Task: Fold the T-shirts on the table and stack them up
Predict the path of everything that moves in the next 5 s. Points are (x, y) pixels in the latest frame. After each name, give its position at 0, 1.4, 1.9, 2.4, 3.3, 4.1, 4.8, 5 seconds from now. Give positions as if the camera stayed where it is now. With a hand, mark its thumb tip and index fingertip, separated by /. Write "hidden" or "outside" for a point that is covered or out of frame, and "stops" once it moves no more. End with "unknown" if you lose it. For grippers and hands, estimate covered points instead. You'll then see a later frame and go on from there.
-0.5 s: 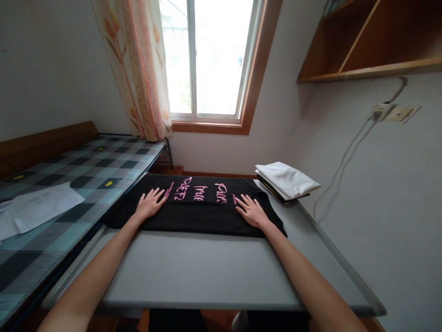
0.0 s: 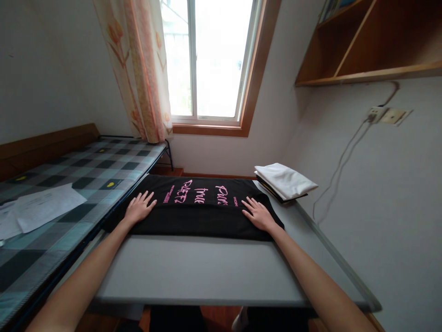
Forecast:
black T-shirt with pink lettering: (197, 207) (195, 230) (194, 232) (194, 228) (197, 230) (199, 225) stops
left hand: (155, 202)/(153, 193) (191, 202)/(190, 192) (191, 202)/(191, 192) (191, 202)/(191, 192) (206, 188)/(207, 184) (217, 182)/(218, 182) (220, 186)/(221, 181) (221, 186)/(221, 184)
right hand: (243, 212)/(242, 202) (239, 177)/(240, 177) (237, 173)/(241, 177) (239, 166)/(238, 163) unknown

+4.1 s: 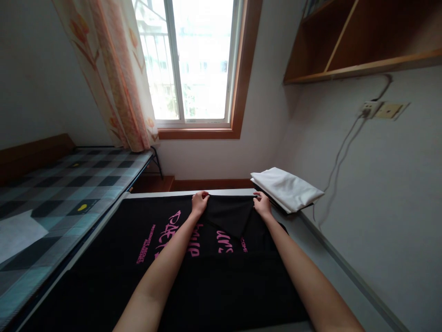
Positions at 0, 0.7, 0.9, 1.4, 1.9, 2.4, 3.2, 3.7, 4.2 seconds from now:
black T-shirt with pink lettering: (190, 251) (192, 251) (193, 252) (194, 252) (194, 252) (193, 252) (188, 236) (187, 247) (185, 247)
left hand: (209, 196)/(210, 195) (212, 200)/(213, 194) (213, 200)/(213, 197) (225, 205)/(222, 195) (155, 203)/(154, 196) (129, 205)/(134, 197) (115, 187)/(118, 186) (86, 252)/(99, 250) (75, 258)/(89, 255)
right hand: (255, 199)/(252, 194) (243, 214)/(244, 194) (246, 213)/(246, 198) (228, 206)/(229, 197) unknown

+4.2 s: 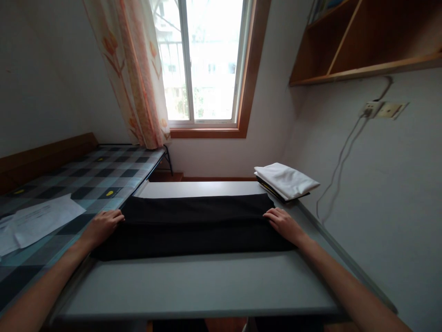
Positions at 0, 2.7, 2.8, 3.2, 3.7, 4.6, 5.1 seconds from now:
black T-shirt with pink lettering: (196, 225) hidden hidden (217, 224) (221, 224) stops

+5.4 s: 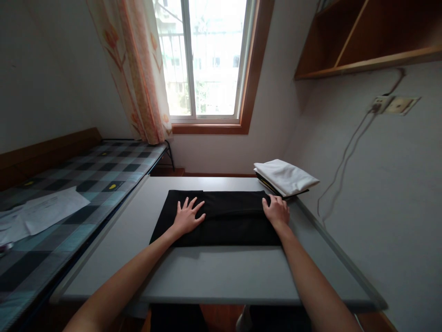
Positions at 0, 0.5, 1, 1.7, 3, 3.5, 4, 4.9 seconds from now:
black T-shirt with pink lettering: (220, 219) (209, 213) (208, 214) (196, 212) (187, 209) stops
left hand: (204, 215)/(204, 203) (192, 210)/(193, 198) (193, 209)/(193, 198) unknown
right hand: (264, 200)/(268, 196) (252, 199)/(258, 202) (253, 199)/(259, 201) (227, 183)/(227, 182) (205, 182)/(207, 182) (201, 186)/(204, 186) (206, 200)/(207, 192) (195, 204)/(196, 196)

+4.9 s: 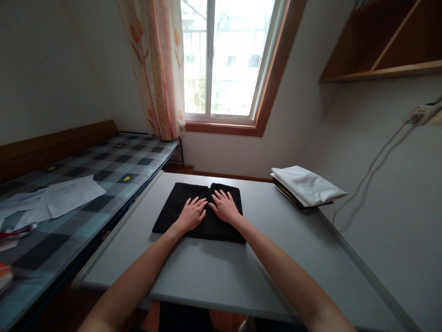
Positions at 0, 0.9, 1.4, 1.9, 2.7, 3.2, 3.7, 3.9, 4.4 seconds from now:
black T-shirt with pink lettering: (202, 212) (203, 212) (248, 219) (230, 220) (228, 219) (227, 218) (237, 221) (249, 220) (248, 221)
left hand: (206, 211)/(210, 203) (214, 220)/(220, 208) (215, 220)/(219, 211) (216, 209)/(211, 198) (224, 229)/(220, 203) (221, 222)/(223, 205) (225, 229)/(228, 210) (228, 233)/(233, 214) (223, 230)/(230, 214)
right hand: (210, 204)/(210, 196) (230, 199)/(235, 197) (270, 204)/(274, 199) (230, 210)/(229, 199) (219, 198)/(219, 190) (240, 206)/(245, 216) (254, 219)/(258, 214) (272, 207)/(270, 210) (266, 227)/(267, 211)

